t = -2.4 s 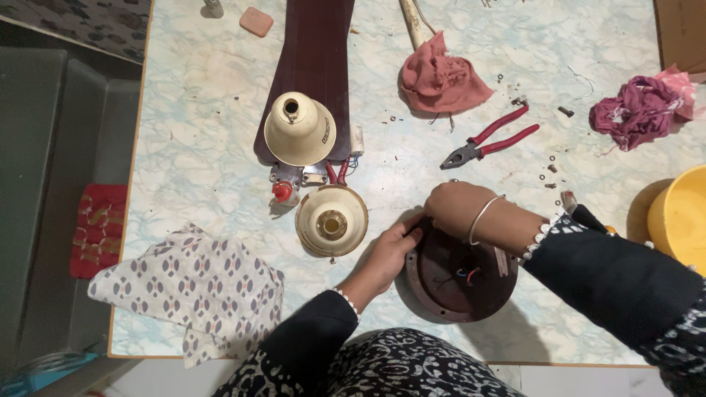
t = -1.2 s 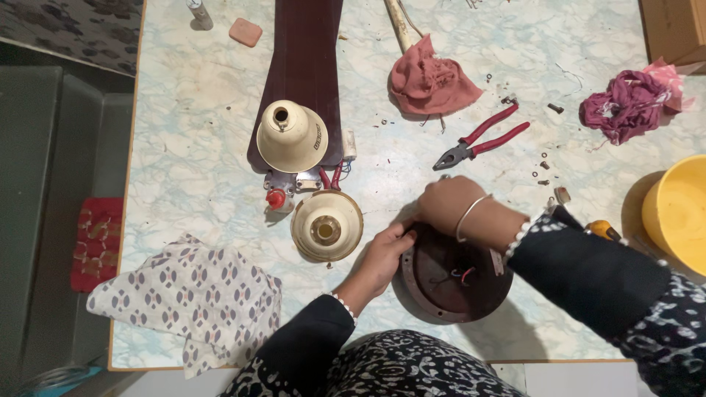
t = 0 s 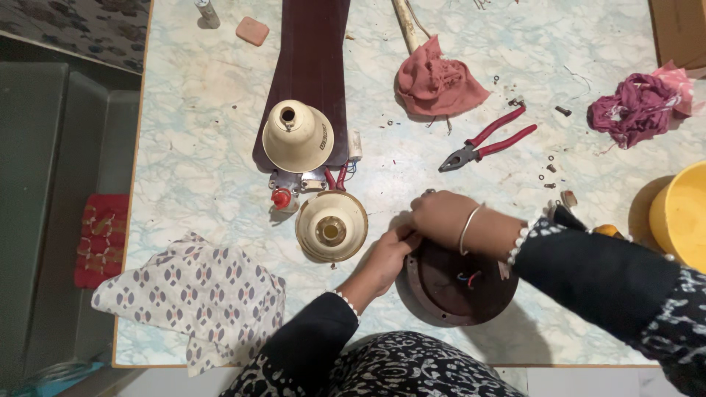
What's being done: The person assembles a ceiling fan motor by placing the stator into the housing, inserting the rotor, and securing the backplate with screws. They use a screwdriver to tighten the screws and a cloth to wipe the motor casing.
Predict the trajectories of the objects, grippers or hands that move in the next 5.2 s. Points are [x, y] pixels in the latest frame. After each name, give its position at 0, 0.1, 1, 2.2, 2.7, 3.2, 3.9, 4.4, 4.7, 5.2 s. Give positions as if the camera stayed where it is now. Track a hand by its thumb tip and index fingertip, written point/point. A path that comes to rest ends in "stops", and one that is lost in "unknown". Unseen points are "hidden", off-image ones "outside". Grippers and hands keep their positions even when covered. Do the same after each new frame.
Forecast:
left hand: [417, 236]/[427, 227] [419, 234]/[428, 226] [409, 220]/[430, 214] [422, 217]/[427, 221] [419, 218]/[429, 215] [419, 219]/[433, 212] [419, 219]/[429, 213] [417, 223]/[427, 218] [418, 221]/[425, 218] [418, 225]/[428, 224]
right hand: [424, 226]/[422, 223] [429, 225]/[429, 222] [492, 224]/[475, 214] [499, 231]/[491, 225] [483, 209]/[479, 204] [445, 217]/[439, 211] [443, 222]/[443, 212] [440, 221]/[437, 213] [441, 217]/[436, 208] [445, 218]/[440, 212]

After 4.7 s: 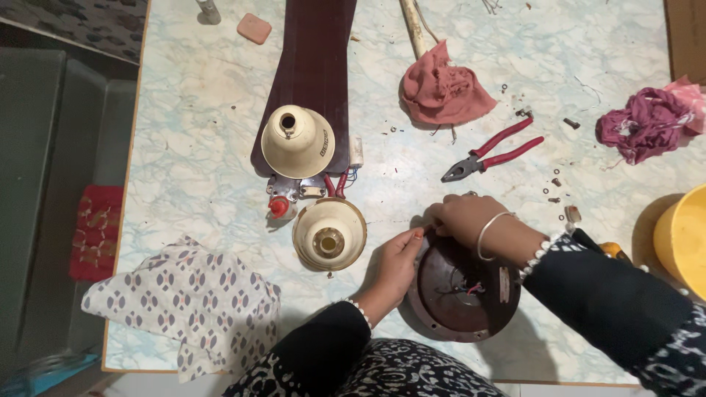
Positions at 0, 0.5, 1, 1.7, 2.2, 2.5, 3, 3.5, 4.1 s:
left hand: [418, 234]/[426, 230] [418, 238]/[428, 237] [420, 232]/[435, 233] [417, 238]/[423, 238] [420, 240]/[431, 229] [422, 238]/[432, 229] [427, 243]/[429, 229] [426, 245]/[429, 235] [420, 250]/[425, 228]
right hand: [442, 231]/[438, 221] [446, 233]/[442, 226] [448, 233]/[448, 228] [445, 235]/[448, 225] [444, 231]/[445, 225] [441, 235]/[442, 225] [442, 233]/[448, 226] [441, 234]/[439, 228] [502, 221]/[506, 219]

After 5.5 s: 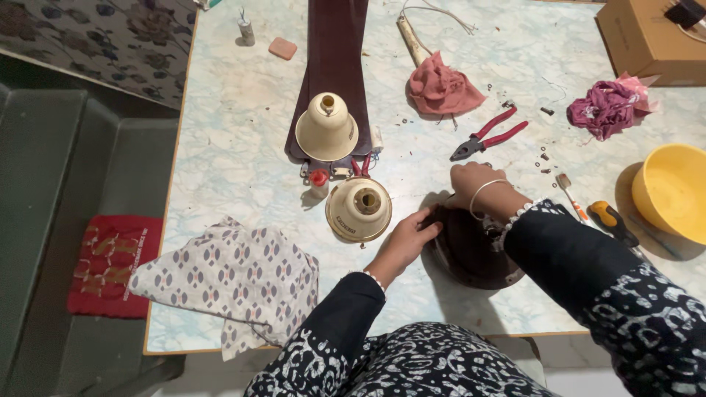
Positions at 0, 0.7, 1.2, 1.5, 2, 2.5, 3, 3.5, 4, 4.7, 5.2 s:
dark maroon round fan motor housing: [478, 240] [477, 243] [478, 244] [475, 246] [475, 245] [476, 246] [465, 244] [466, 244] [490, 230] stops
salmon pink cloth: [442, 88] [442, 88] [442, 88] [442, 88] [442, 88] [442, 88] [442, 88] [442, 88] [442, 88] [442, 88] [461, 88]
dark metal screw: hidden hidden hidden hidden hidden [517, 172] [563, 231] [592, 254] stops
left hand: [439, 226]/[439, 209] [435, 227]/[432, 210] [435, 229]/[431, 214] [434, 229]/[431, 214] [436, 229]/[435, 212] [433, 229]/[433, 212] [426, 226]/[426, 210] [431, 217]/[433, 206] [485, 196]/[474, 174] [467, 114]/[455, 97] [478, 96]/[455, 92]
right hand: [453, 198]/[461, 190] [449, 198]/[462, 192] [452, 198]/[458, 196] [445, 203]/[460, 191] [448, 201]/[462, 194] [509, 179]/[518, 178] [551, 237]/[550, 243] [617, 297]/[620, 296] [577, 252]/[582, 256] [522, 129]/[527, 125] [533, 173]/[532, 171]

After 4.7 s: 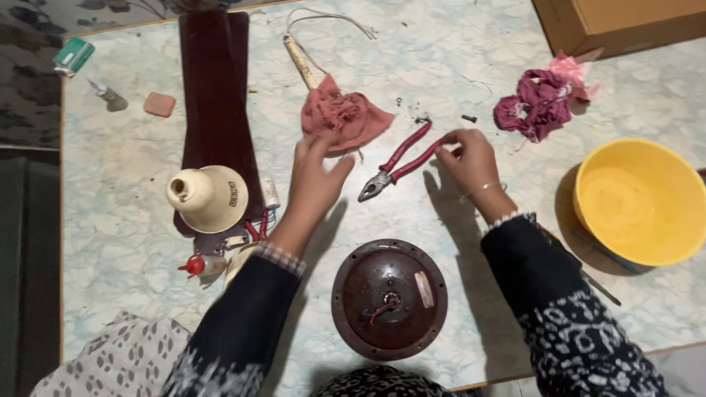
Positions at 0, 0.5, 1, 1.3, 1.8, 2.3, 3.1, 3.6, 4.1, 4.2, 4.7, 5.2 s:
salmon pink cloth: [343, 117] [355, 116] [482, 232] [476, 275] [455, 291] [467, 320] [384, 373] [430, 370] [397, 244] [395, 247] [467, 311] [362, 231]
left hand: [352, 159]/[338, 138] [367, 129]/[346, 124] [434, 260]/[455, 247] [386, 319]/[360, 247] [402, 340]/[385, 261] [398, 331]/[372, 261] [401, 328]/[398, 252] [400, 320]/[398, 253] [415, 341]/[368, 267] [413, 343]/[367, 267] [389, 329]/[380, 247] [337, 216]/[351, 200]
right hand: [439, 149]/[446, 142] [446, 212]/[449, 205] [475, 257]/[472, 222] [501, 276]/[486, 265] [446, 305]/[446, 284] [487, 304]/[479, 285] [385, 382]/[380, 362] [441, 371]/[425, 349] [420, 293]/[399, 265] [421, 311]/[404, 284] [505, 282]/[479, 298] [402, 242]/[402, 228]

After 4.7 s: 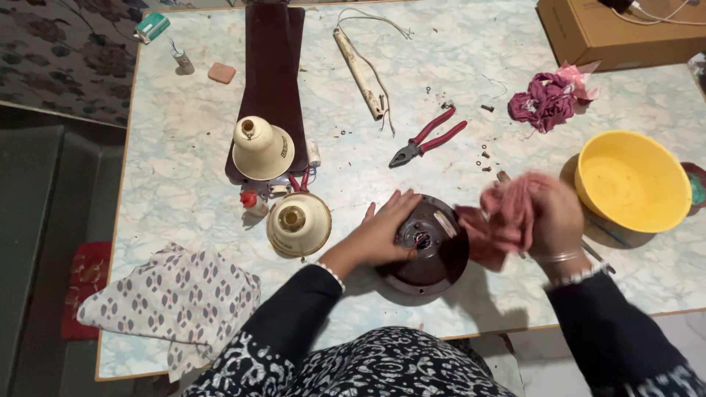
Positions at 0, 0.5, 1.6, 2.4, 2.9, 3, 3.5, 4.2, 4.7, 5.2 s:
salmon pink cloth: [499, 221] [403, 179] [365, 192] [353, 284] stops
small metal washer: [501, 217] [501, 217] [501, 217] [501, 217] [501, 217] [501, 217] [501, 217] [497, 211] [459, 187] [383, 209]
left hand: [424, 257]/[417, 192] [385, 161]/[398, 148] [414, 210]/[423, 201] [375, 256]/[366, 247] [394, 209]/[393, 196] [395, 206]/[395, 198] [383, 213]/[382, 209] [379, 220]/[382, 210] stops
right hand: [532, 191]/[511, 204] [439, 185]/[438, 175] [450, 231]/[449, 218] [452, 230]/[451, 220] [451, 230]/[451, 217] [452, 229]/[453, 218] [514, 229]/[514, 229] [498, 219]/[497, 214] [464, 191]/[462, 192] [392, 211]/[391, 207]

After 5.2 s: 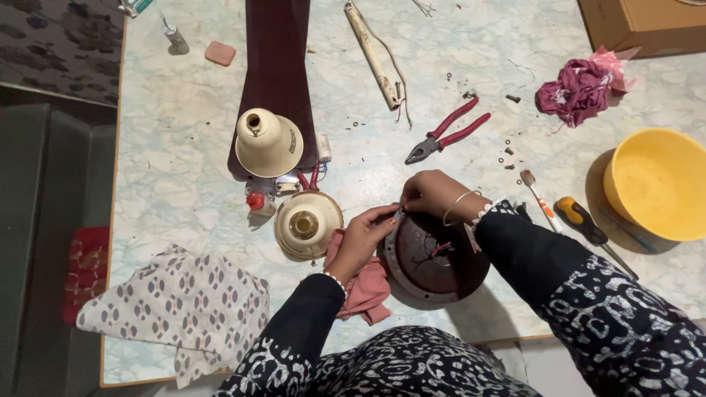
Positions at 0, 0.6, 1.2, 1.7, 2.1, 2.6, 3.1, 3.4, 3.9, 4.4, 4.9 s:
dark metal screw: [529, 206] [529, 206] [529, 206] [529, 206] [490, 183] [404, 205] hidden hidden hidden hidden hidden
right hand: [409, 207]/[407, 202] [428, 184]/[429, 183] [538, 217]/[535, 222] [516, 217]/[529, 223] [500, 189]/[503, 184] [411, 207]/[411, 200] [410, 209]/[409, 202] [411, 211]/[408, 205] [406, 206]/[411, 202] [474, 182]/[472, 180] [601, 243]/[603, 241]

